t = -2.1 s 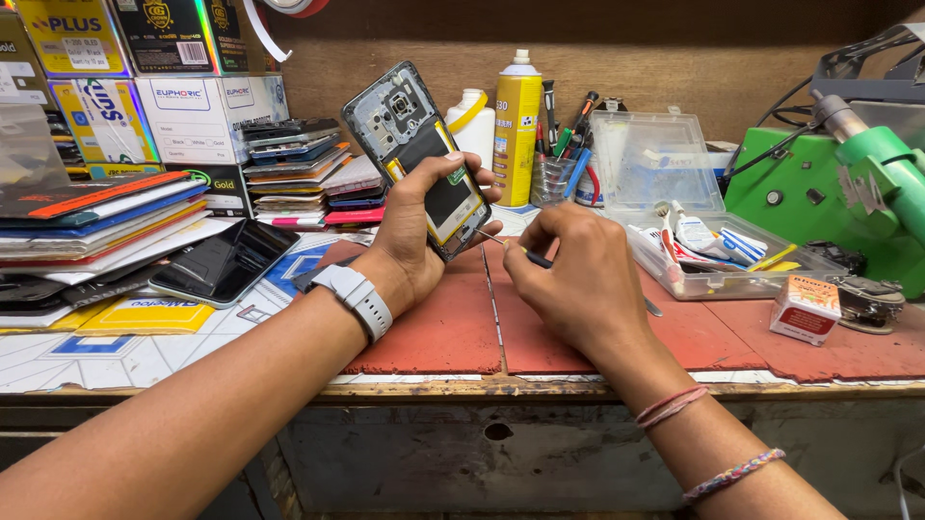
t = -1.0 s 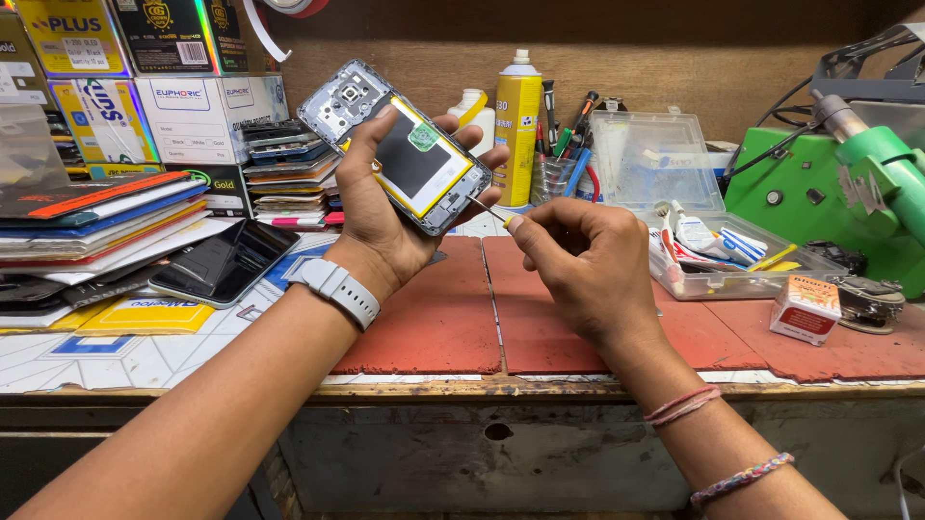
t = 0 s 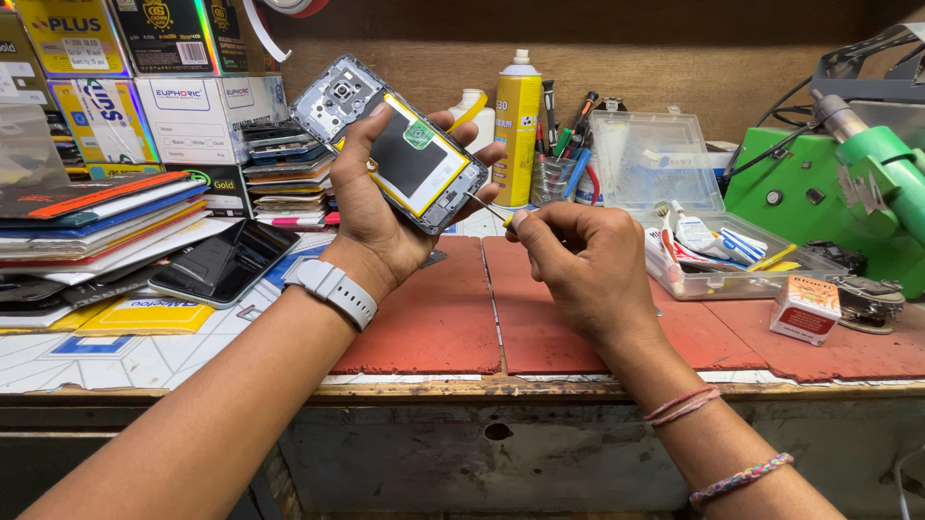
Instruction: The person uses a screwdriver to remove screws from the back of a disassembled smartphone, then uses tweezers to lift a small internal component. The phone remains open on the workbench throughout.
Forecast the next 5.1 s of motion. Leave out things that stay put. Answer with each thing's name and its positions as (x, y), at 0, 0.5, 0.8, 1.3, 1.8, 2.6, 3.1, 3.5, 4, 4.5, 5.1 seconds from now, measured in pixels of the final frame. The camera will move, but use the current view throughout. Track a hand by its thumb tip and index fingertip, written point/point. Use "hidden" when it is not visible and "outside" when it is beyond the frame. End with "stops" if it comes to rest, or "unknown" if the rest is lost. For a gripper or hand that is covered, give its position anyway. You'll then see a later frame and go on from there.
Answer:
opened smartphone with exposed battery: (390, 144) (390, 144) (390, 144) (403, 139) (410, 139) (432, 154) (444, 162) (441, 163) stops
black and yellow screwdriver: (517, 228) (518, 228) (517, 228) (526, 225) (523, 236) (519, 246) (536, 249) (532, 253) (532, 252) (533, 253) (522, 248)
left hand: (376, 104)/(447, 115) (376, 104)/(447, 115) (379, 106)/(447, 116) (421, 114)/(466, 135) (433, 119)/(476, 143) (458, 142)/(485, 163) (468, 148)/(492, 172) (467, 148)/(490, 173) (464, 147)/(490, 171) stops
right hand: (521, 215)/(515, 240) (521, 216)/(517, 240) (521, 216)/(517, 239) (518, 218)/(527, 225) (515, 228)/(523, 241) (520, 231)/(513, 260) (509, 247)/(532, 239) (508, 243)/(530, 248) (507, 244)/(529, 247) (507, 247)/(527, 243) (514, 240)/(532, 264)

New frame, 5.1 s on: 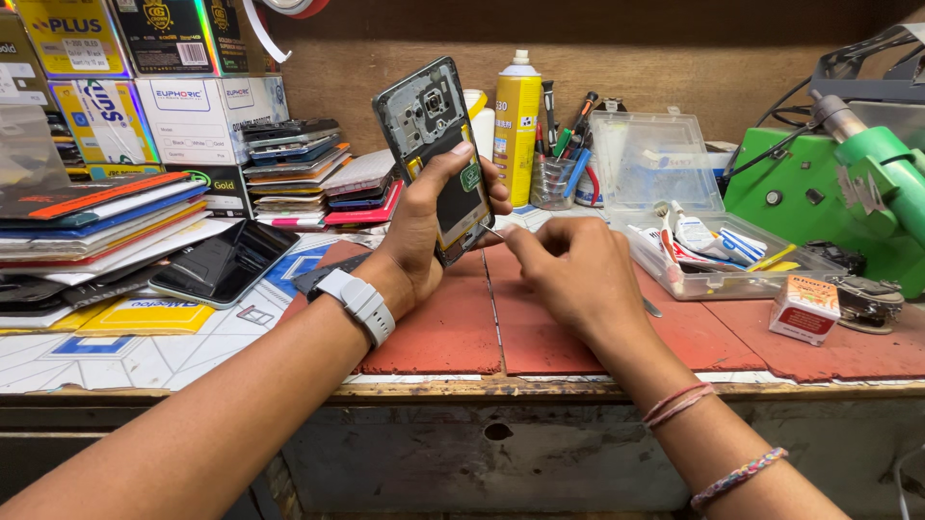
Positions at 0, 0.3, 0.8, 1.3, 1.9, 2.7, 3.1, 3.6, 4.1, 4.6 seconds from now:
opened smartphone with exposed battery: (437, 162) (434, 160) (435, 162) (434, 160) (430, 160) (429, 161) (425, 159) (422, 157) (440, 209) (485, 286)
black and yellow screwdriver: (523, 248) (535, 255) (532, 253) (520, 248) (535, 255) (537, 256) (537, 254) (537, 252) (534, 220) (532, 216)
left hand: (461, 145)/(490, 171) (459, 145)/(490, 170) (462, 146)/(491, 171) (460, 144)/(491, 169) (457, 144)/(487, 169) (454, 141)/(488, 168) (448, 140)/(486, 165) (441, 137)/(477, 164) (449, 181)/(467, 196) (514, 274)/(493, 267)
right hand: (515, 241)/(533, 265) (510, 249)/(533, 249) (509, 244)/(534, 256) (516, 242)/(533, 263) (512, 247)/(530, 246) (512, 243)/(529, 251) (514, 247)/(533, 250) (518, 246)/(535, 250) (532, 222)/(536, 230) (528, 217)/(536, 226)

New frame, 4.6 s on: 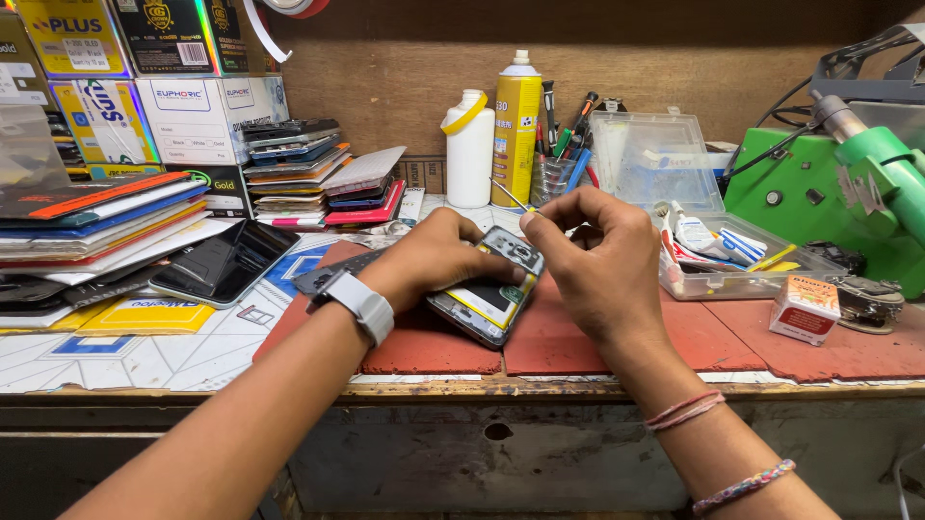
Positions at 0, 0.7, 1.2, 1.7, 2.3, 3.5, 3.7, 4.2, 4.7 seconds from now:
black and yellow screwdriver: (535, 217) (539, 217) (537, 223) (538, 224) (535, 231) (501, 243) stops
left hand: (516, 274)/(495, 267) (497, 214)/(499, 179) (479, 194)/(484, 185) (376, 255)/(388, 242) (454, 219)/(460, 200) (481, 285)/(466, 287) (481, 285)/(472, 284) (477, 279)/(490, 276) (481, 253)/(498, 257)
right hand: (531, 218)/(538, 227) (535, 218)/(541, 229) (538, 223)/(545, 235) (539, 222)/(544, 239) (550, 226)/(544, 225) (509, 216)/(500, 154) (508, 220)/(500, 157) stops

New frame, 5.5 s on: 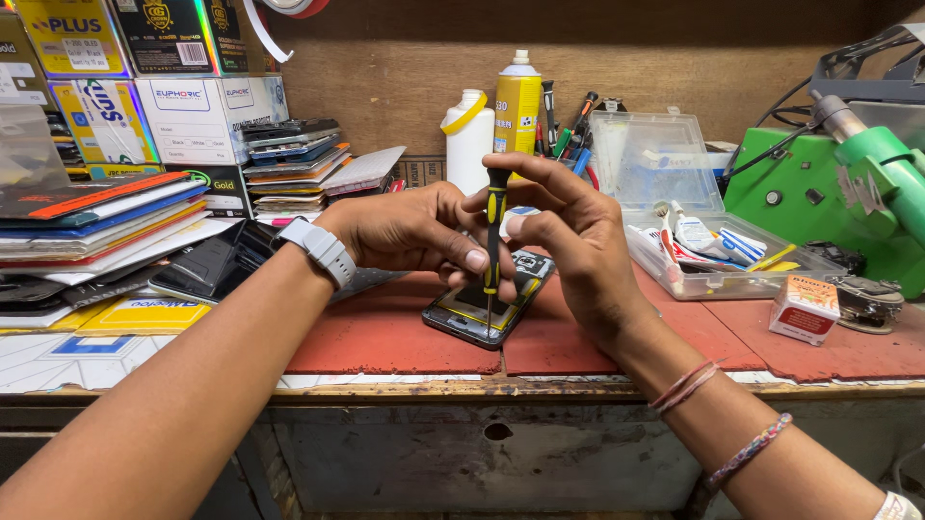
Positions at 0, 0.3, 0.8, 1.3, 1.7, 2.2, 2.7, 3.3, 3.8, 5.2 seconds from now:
left hand: (479, 262)/(500, 264) (490, 269)/(512, 253) (494, 267)/(532, 224) (502, 269)/(547, 206) (496, 267)/(537, 215) (498, 270)/(539, 221) (479, 269)/(524, 227) (494, 276)/(531, 227) (492, 279)/(544, 217) (470, 298)/(467, 287)
right hand: (524, 223)/(490, 162) (541, 220)/(495, 164) (541, 225)/(495, 165) (546, 225)/(497, 165) (546, 220)/(498, 164) (544, 232)/(496, 166) (536, 234)/(491, 164) (536, 236)/(490, 165) (534, 240)/(487, 162) (517, 232)/(505, 158)

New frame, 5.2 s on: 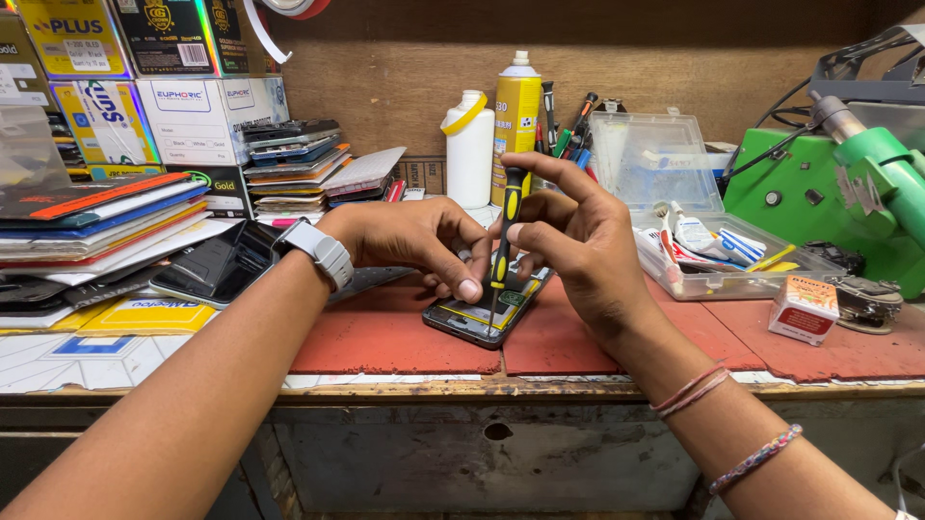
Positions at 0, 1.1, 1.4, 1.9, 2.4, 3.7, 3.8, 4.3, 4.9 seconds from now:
left hand: (472, 299)/(469, 288) (496, 275)/(504, 270) (486, 268)/(506, 264) (482, 266)/(502, 259) (488, 273)/(500, 266) (482, 188)/(472, 249) (485, 204)/(476, 250) (491, 277)/(499, 273) (493, 281)/(502, 267)
right hand: (519, 233)/(507, 159) (527, 234)/(496, 163) (530, 233)/(499, 163) (530, 233)/(499, 165) (528, 234)/(498, 164) (508, 241)/(501, 160) (501, 243)/(494, 158) (519, 242)/(491, 163) (524, 239)/(495, 163)

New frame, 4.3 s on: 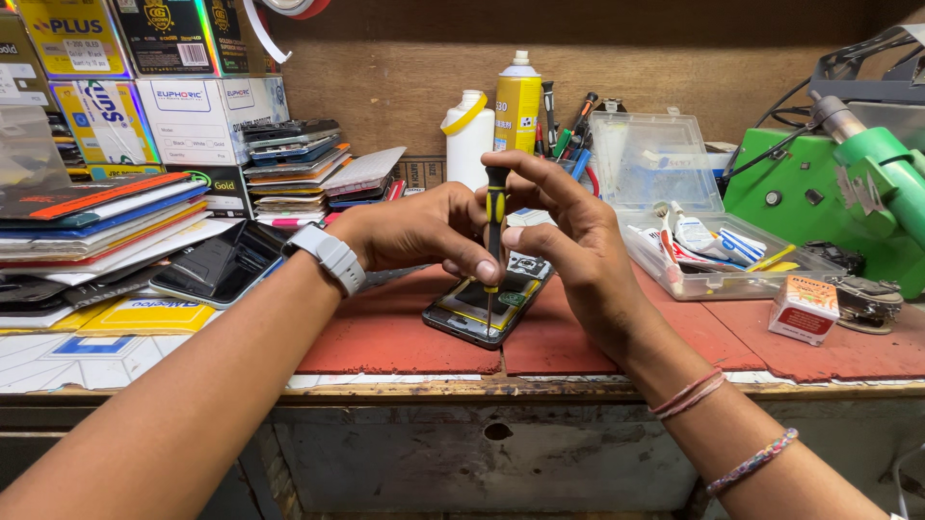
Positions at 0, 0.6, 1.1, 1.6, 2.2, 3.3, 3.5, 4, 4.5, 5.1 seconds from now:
left hand: (492, 277)/(499, 272) (493, 280)/(502, 267) (489, 284)/(482, 273) (465, 289)/(456, 279) (470, 296)/(463, 286) (489, 277)/(502, 268) (481, 273)/(496, 268) (489, 273)/(502, 263) (494, 272)/(502, 260) (505, 261)/(497, 257)
right hand: (519, 241)/(491, 163) (524, 239)/(495, 162) (508, 246)/(493, 162) (500, 241)/(500, 164) (503, 243)/(502, 163) (517, 237)/(495, 163) (517, 239)/(492, 163) (519, 236)/(492, 164) (520, 233)/(494, 164) (518, 226)/(509, 156)

